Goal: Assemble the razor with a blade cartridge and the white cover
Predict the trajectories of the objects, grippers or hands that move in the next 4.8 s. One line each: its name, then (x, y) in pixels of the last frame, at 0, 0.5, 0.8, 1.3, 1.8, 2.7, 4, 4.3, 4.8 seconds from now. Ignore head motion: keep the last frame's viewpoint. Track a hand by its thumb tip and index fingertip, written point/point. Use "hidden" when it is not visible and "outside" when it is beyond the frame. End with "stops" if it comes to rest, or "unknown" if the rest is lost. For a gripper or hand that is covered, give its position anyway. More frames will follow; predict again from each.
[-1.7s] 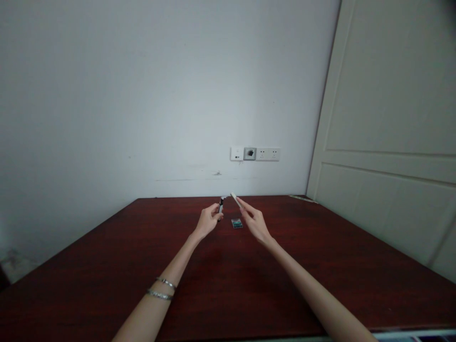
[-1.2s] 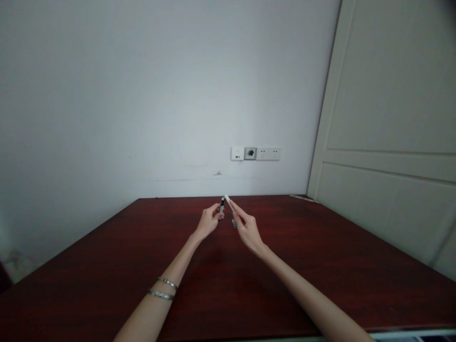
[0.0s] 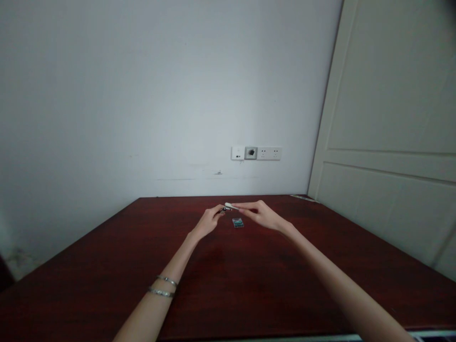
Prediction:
black and silver razor handle: (223, 210) (225, 211) (225, 210) (226, 211) (226, 210) (224, 210) (215, 204) (218, 205) (220, 208)
white toothbrush: (239, 209) (239, 198) (240, 197) (239, 198) (239, 203) (233, 210) (243, 224) (237, 236) (237, 240)
left hand: (223, 214)/(228, 212) (229, 214)/(229, 213) (228, 214)/(228, 213) (230, 216)/(231, 214) (230, 214)/(232, 208) (225, 215)/(229, 210) (219, 206)/(218, 203) (222, 208)/(221, 205) (224, 210)/(223, 207)
right hand: (242, 213)/(232, 206) (241, 202)/(233, 194) (242, 200)/(235, 193) (241, 201)/(234, 194) (242, 205)/(237, 196) (236, 211)/(229, 201) (243, 225)/(240, 224) (237, 237)/(233, 237) (236, 239)/(231, 235)

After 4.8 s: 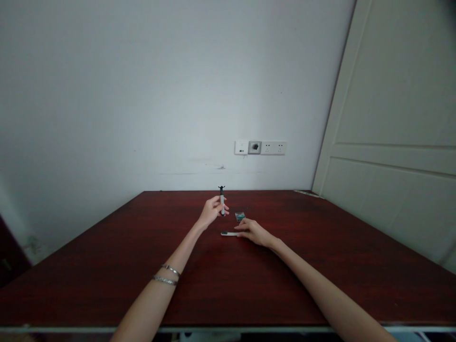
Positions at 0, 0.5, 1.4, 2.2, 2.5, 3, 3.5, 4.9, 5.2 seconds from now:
black and silver razor handle: (222, 201) (225, 206) (225, 207) (225, 206) (224, 204) (226, 203) (223, 200) (224, 209) (227, 210)
green-striped blade cartridge: hidden hidden hidden (239, 214) (237, 208) (232, 206) (230, 205) (231, 198) (229, 197)
left hand: (226, 204)/(226, 201) (229, 209)/(229, 205) (229, 210)/(230, 207) (229, 210)/(229, 205) (228, 207)/(228, 203) (230, 208)/(229, 203) (228, 205)/(226, 201) (230, 218)/(226, 216) (233, 220)/(229, 218)
right hand: (238, 232)/(233, 228) (241, 215)/(239, 216) (241, 216)/(240, 217) (242, 215)/(240, 216) (240, 207)/(238, 209) (234, 206)/(231, 208) (236, 207)/(231, 204) (237, 196)/(234, 198) (235, 197)/(232, 199)

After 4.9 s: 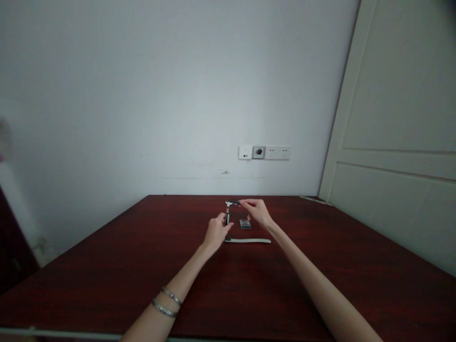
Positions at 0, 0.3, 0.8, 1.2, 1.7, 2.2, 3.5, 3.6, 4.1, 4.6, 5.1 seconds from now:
black and silver razor handle: (228, 215) (231, 215) (232, 216) (232, 217) (231, 217) (230, 216) (221, 207) (222, 206) (228, 213) (229, 222) (228, 223)
green-striped blade cartridge: (234, 203) (233, 203) (233, 204) (234, 206) (234, 206) (232, 205) (218, 191) (219, 190) (227, 201) (227, 215) (225, 216)
left hand: (233, 224)/(230, 222) (236, 226)/(233, 225) (237, 226)/(233, 226) (237, 226)/(233, 227) (235, 223)/(232, 226) (233, 223)/(231, 218) (223, 206)/(223, 205) (224, 205)/(225, 204) (225, 212)/(225, 216) (216, 224)/(214, 216) (215, 222)/(214, 216)
right hand: (241, 202)/(238, 203) (239, 203)/(236, 205) (238, 204)/(235, 206) (238, 205)/(235, 207) (238, 205)/(235, 209) (238, 207)/(233, 209) (233, 214)/(231, 218) (228, 215)/(229, 221) (227, 222)/(232, 226) (228, 231)/(231, 229) (225, 231)/(231, 231)

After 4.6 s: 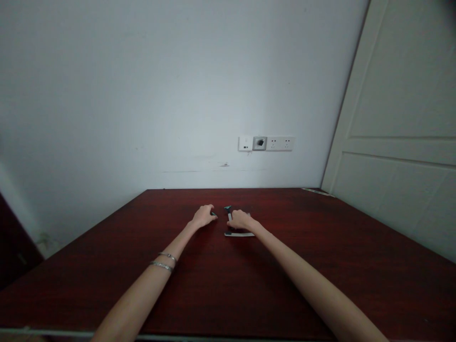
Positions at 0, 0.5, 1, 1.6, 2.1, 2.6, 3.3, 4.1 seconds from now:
green-striped blade cartridge: (213, 214) (214, 213) (224, 203) (232, 206) (236, 203) (231, 204) (232, 209) (247, 213)
left hand: (217, 218)/(214, 210) (216, 216)/(214, 209) (225, 210)/(226, 197) (232, 215)/(236, 203) (228, 206)/(227, 201) (231, 205)/(230, 206) (229, 211)/(230, 212) (242, 220)/(244, 208)
right hand: (229, 224)/(232, 222) (225, 224)/(232, 224) (236, 204)/(236, 207) (234, 206)/(232, 208) (236, 200)/(236, 202) (233, 200)/(232, 200) (236, 206)/(234, 208) (251, 213)/(249, 214)

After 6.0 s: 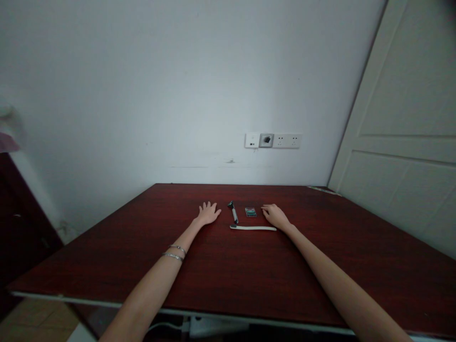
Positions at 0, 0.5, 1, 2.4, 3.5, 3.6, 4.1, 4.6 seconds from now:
black and silver razor handle: (234, 214) (234, 214) (234, 214) (264, 197) hidden hidden (298, 208) (298, 208)
white toothbrush: (254, 228) (254, 228) (254, 228) (254, 228) (265, 222) (265, 217) (271, 206) (316, 212)
green-striped blade cartridge: (231, 204) (231, 204) (231, 204) (259, 192) hidden hidden (291, 202) (291, 202)
left hand: (221, 210)/(216, 204) (220, 211)/(216, 206) (219, 211)/(216, 205) (224, 205)/(226, 205) (264, 223)/(265, 227) (266, 219)/(266, 221) (272, 207)/(275, 205) (253, 215)/(252, 197)
right hand: (264, 211)/(261, 209) (264, 212)/(261, 210) (264, 212)/(261, 210) (261, 200)/(264, 203) (287, 204)/(285, 205) (279, 209)/(277, 212) (280, 210)/(280, 215) (319, 216)/(320, 221)

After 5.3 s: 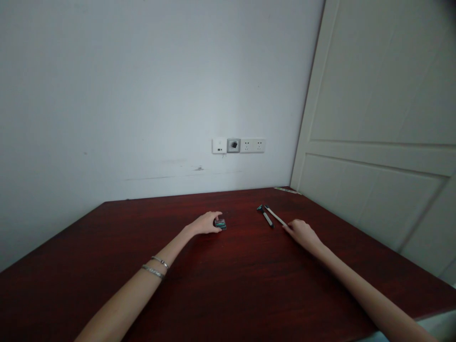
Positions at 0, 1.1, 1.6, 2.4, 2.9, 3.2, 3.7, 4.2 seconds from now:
clear cartridge tray: (220, 224) (283, 208) (283, 213) stops
left hand: (220, 230)/(223, 215) (229, 224)/(228, 207) (214, 221)/(213, 210) (202, 224)/(202, 214) (199, 230)/(197, 221) (197, 232)/(196, 222) stops
right hand: (285, 226)/(288, 230) (287, 215)/(281, 207) (289, 220)/(284, 215) (270, 201)/(263, 196) (218, 228)/(216, 219) (215, 230)/(214, 224) stops

